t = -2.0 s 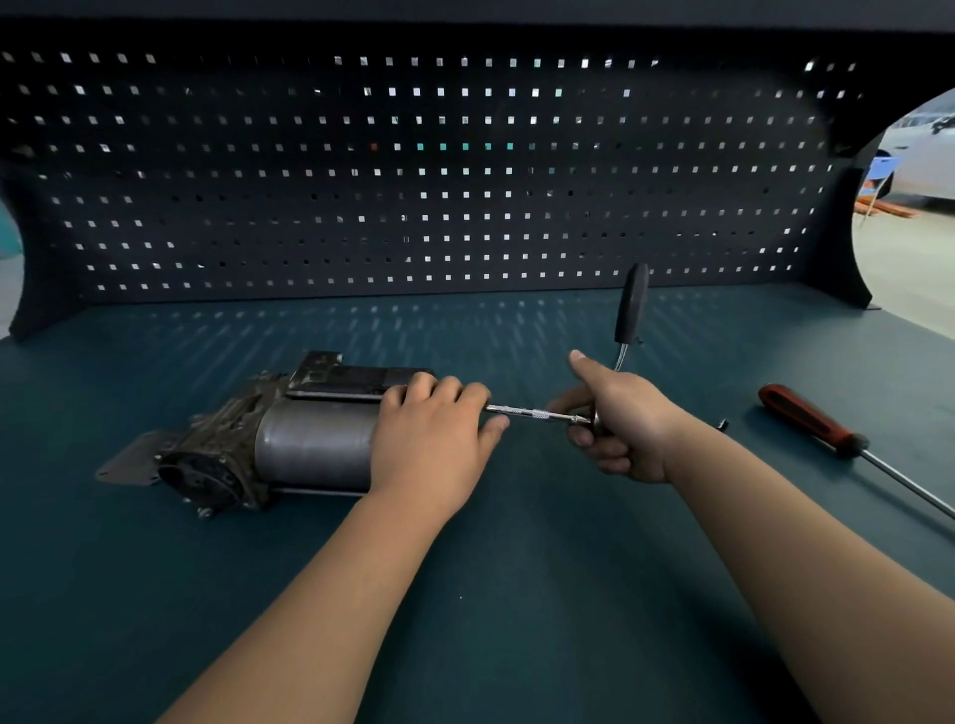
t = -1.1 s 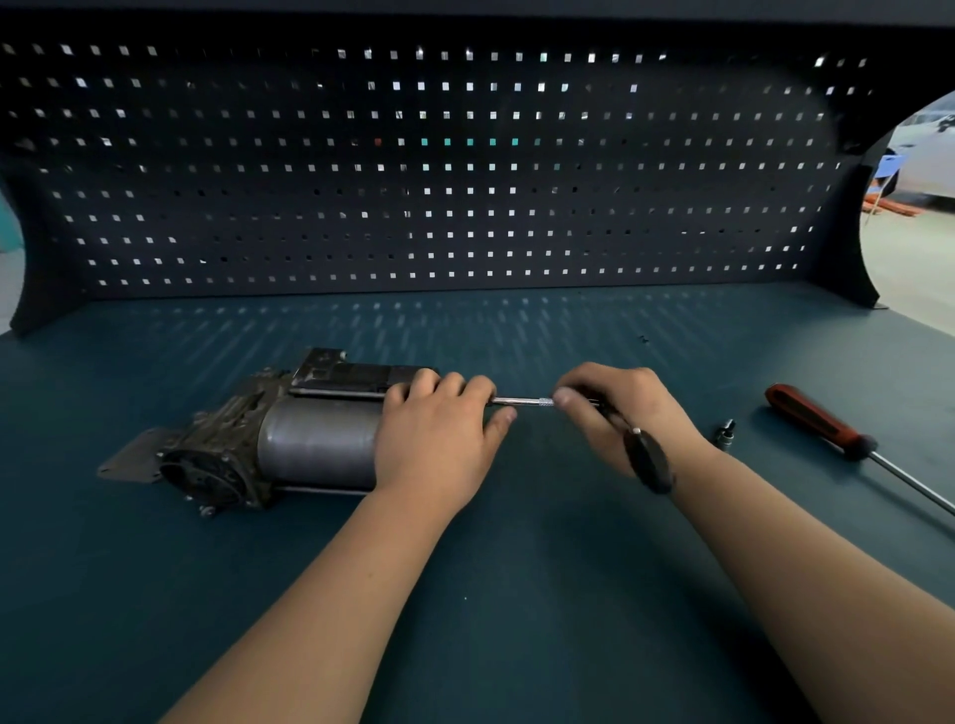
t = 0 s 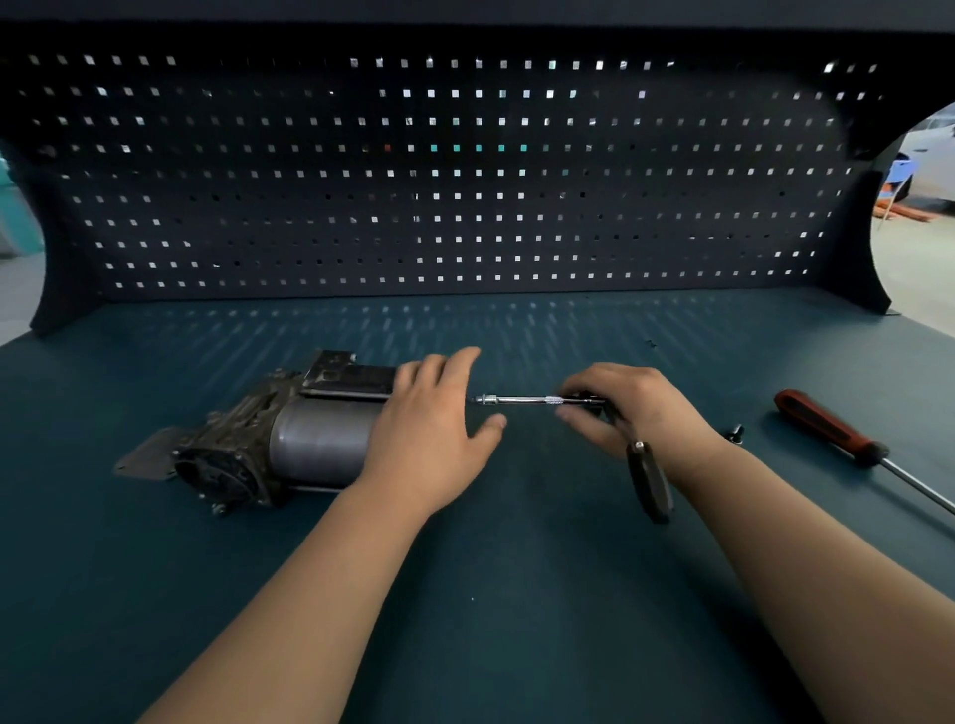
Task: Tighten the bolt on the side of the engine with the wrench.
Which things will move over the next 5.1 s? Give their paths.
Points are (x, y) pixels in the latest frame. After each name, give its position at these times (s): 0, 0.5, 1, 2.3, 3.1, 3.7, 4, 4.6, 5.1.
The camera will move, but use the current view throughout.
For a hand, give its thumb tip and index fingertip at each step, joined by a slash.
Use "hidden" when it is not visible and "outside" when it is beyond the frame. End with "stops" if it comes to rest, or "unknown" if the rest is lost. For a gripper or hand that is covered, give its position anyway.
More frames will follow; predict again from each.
ratchet wrench with black handle and extension bar: (622, 428) (612, 344) (622, 374) (623, 367) (623, 458) (629, 373) (627, 373) (619, 462) (629, 377)
left hand: (497, 408)/(469, 339) (472, 411)/(442, 350) (519, 404)/(496, 402) (486, 415)/(477, 384) (488, 422)/(487, 385) (490, 438)/(486, 391) (500, 428)/(495, 386) (501, 408)/(489, 404) (499, 413)/(491, 400)
right hand: (556, 405)/(561, 401) (553, 363)/(555, 401) (555, 400)/(553, 427) (555, 378)/(542, 412) (560, 427)/(551, 414) (557, 389)/(547, 421) (558, 390)/(549, 420) (563, 440)/(554, 418) (553, 403)/(553, 426)

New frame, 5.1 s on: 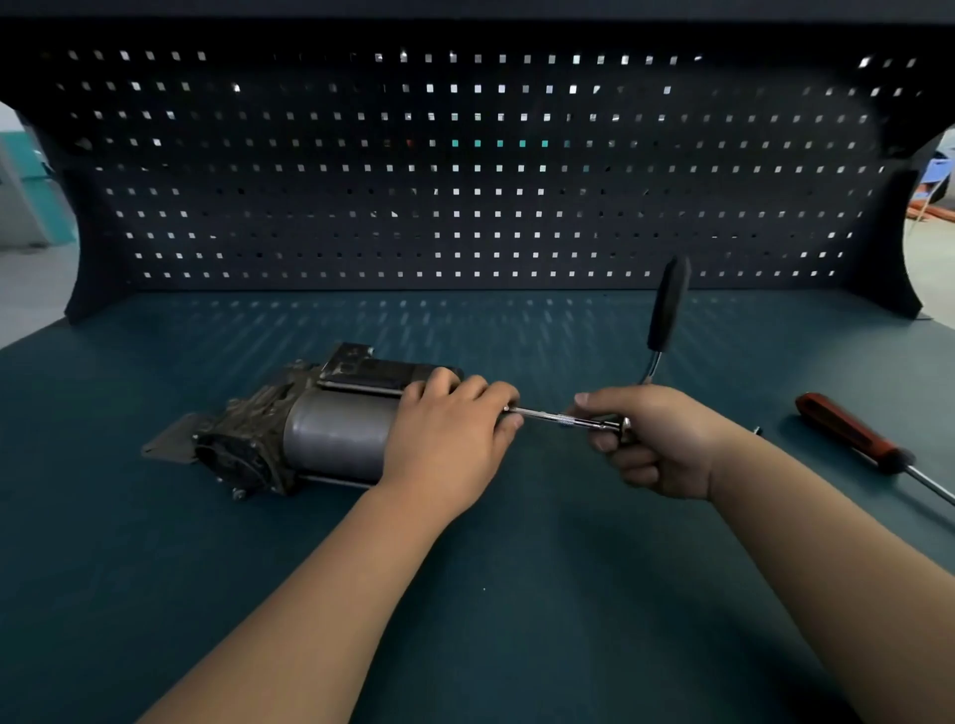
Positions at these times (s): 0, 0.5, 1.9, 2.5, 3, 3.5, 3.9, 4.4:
ratchet wrench with black handle and extension bar: (648, 375) (636, 411) (639, 452) (646, 372) (636, 442) (641, 436) (643, 388) (640, 390)
right hand: (569, 398)/(569, 421) (572, 410)/(570, 417) (595, 428)/(569, 397) (580, 377)/(573, 407) (591, 414)/(568, 399) (599, 412)/(584, 389) (592, 369)/(584, 391) (584, 379)/(595, 418)

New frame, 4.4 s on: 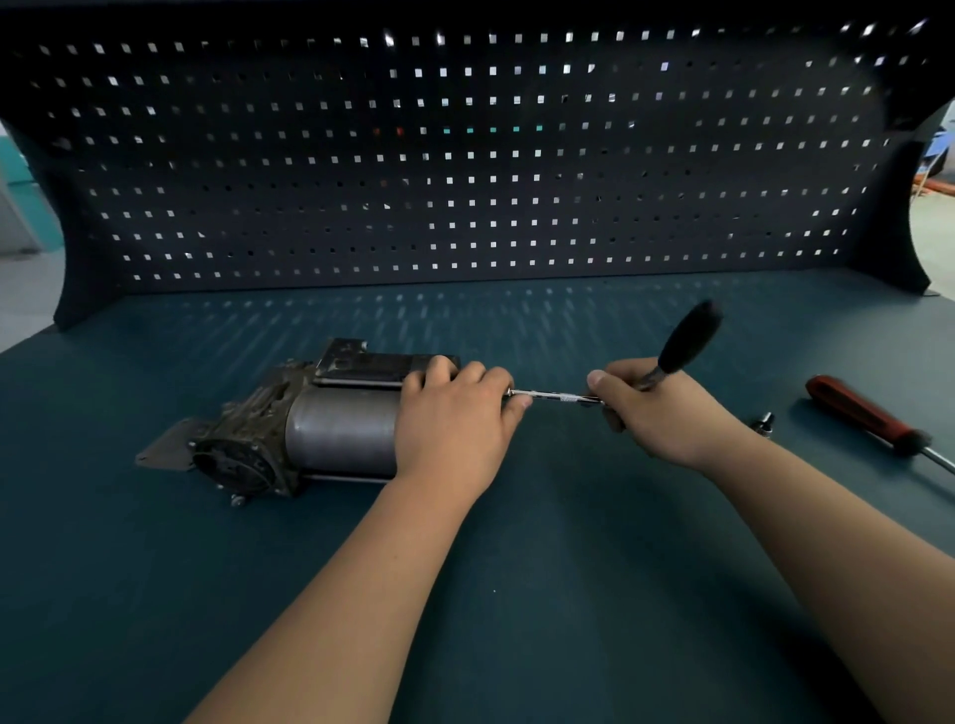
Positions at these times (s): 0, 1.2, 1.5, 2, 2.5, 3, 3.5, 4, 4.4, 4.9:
ratchet wrench with black handle and extension bar: (648, 381) (653, 363) (653, 368) (649, 453) (647, 405) (655, 372) (647, 456) (655, 390) (648, 363) (646, 447)
left hand: (524, 389)/(500, 385) (468, 421)/(506, 364) (534, 411)/(498, 407) (532, 399)/(496, 402) (531, 408)/(514, 392) (535, 407)/(509, 401) (536, 399)/(508, 400) (531, 414)/(512, 373) (523, 413)/(503, 376) (533, 401)/(507, 394)
right hand: (589, 370)/(601, 411) (585, 380)/(571, 425) (586, 386)/(575, 424) (590, 415)/(584, 403) (582, 400)/(578, 419) (580, 398)/(582, 426) (592, 426)/(587, 407) (578, 383)/(585, 422) (589, 367)/(569, 405) (585, 421)/(580, 411)

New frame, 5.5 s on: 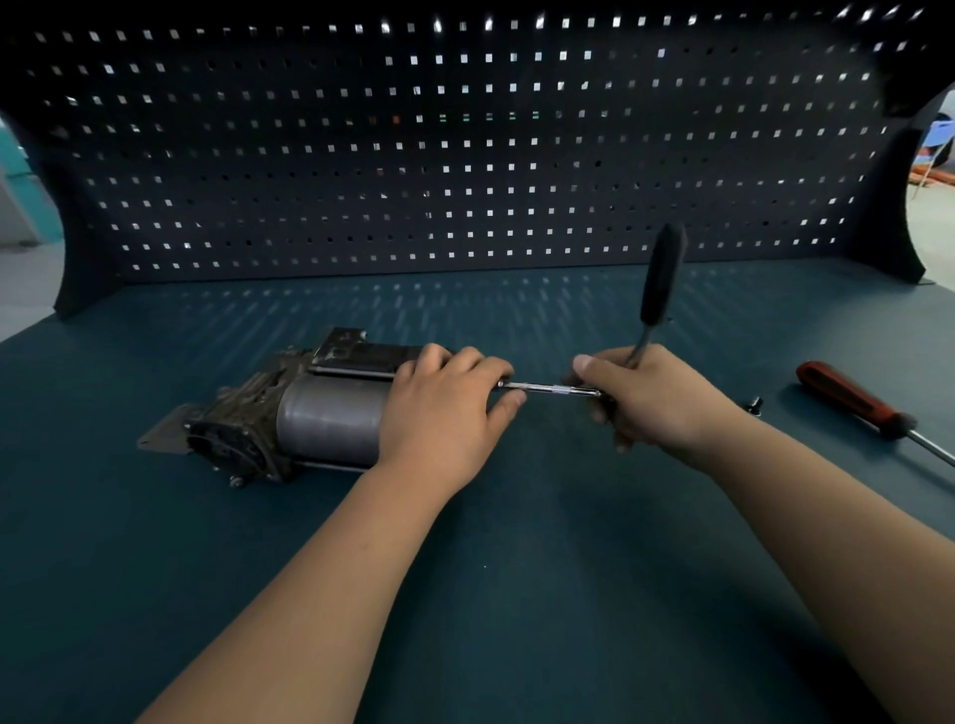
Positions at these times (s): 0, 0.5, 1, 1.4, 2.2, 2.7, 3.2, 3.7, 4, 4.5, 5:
ratchet wrench with black handle and extension bar: (634, 357) (634, 359) (632, 432) (632, 349) (631, 384) (632, 392) (632, 349) (628, 430) (628, 402) (632, 347) (630, 425)
left hand: (521, 388)/(506, 369) (520, 384)/(499, 382) (520, 383)/(498, 378) (514, 387)/(488, 339) (525, 400)/(516, 371) (521, 406)/(511, 372) (522, 404)/(508, 375) (523, 385)/(500, 388) (519, 391)/(507, 374) (514, 387)/(497, 384) (514, 383)/(495, 384)
right hand: (573, 356)/(563, 392) (573, 359)/(563, 395) (574, 405)/(571, 379) (569, 353)/(560, 390) (574, 372)/(574, 386) (580, 375)/(567, 391) (578, 350)/(557, 392) (567, 391)/(565, 385) (569, 385)/(562, 393) (578, 346)/(555, 391) (567, 396)/(566, 371)

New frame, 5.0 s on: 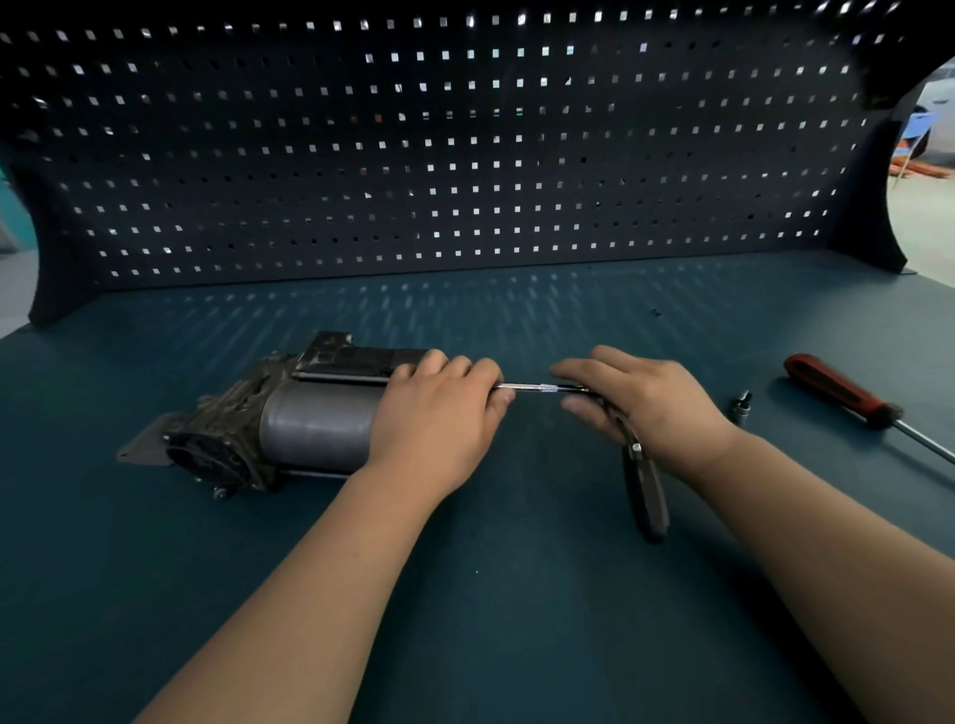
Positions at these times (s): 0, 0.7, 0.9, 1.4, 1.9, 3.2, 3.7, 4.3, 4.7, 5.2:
ratchet wrench with black handle and extension bar: (622, 424) (622, 346) (620, 350) (622, 431) (620, 412) (619, 432) (619, 384) (620, 364) (621, 432) (624, 352)
right hand: (559, 396)/(557, 372) (572, 336)/(546, 388) (566, 345)/(548, 394) (561, 408)/(556, 382) (563, 388)/(555, 395) (558, 393)/(552, 379) (555, 384)/(554, 404) (553, 376)/(563, 410) (563, 401)/(556, 382) (561, 356)/(551, 396)

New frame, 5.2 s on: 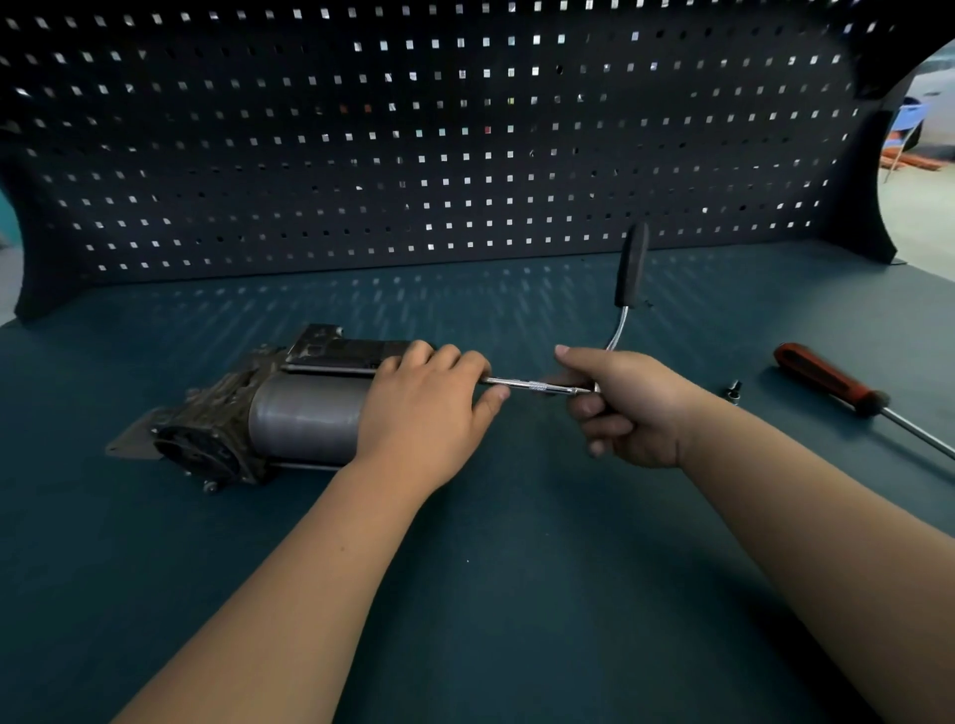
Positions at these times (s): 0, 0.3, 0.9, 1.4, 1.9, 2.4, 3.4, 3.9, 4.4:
ratchet wrench with black handle and extension bar: (613, 342) (612, 341) (608, 430) (612, 344) (601, 336) (607, 370) (591, 361) (608, 393) (604, 396)
left hand: (503, 385)/(481, 372) (502, 382)/(478, 378) (503, 382)/(475, 378) (499, 380)/(478, 378) (500, 364)/(472, 372) (491, 371)/(476, 357) (439, 460)/(426, 324) (434, 468)/(403, 332) (440, 438)/(402, 339)
right hand: (551, 346)/(541, 386) (555, 341)/(536, 385) (547, 401)/(537, 368) (545, 350)/(538, 392) (574, 343)/(560, 343) (573, 377)/(563, 330) (577, 363)/(580, 396) (591, 399)/(592, 434) (586, 398)/(583, 434)

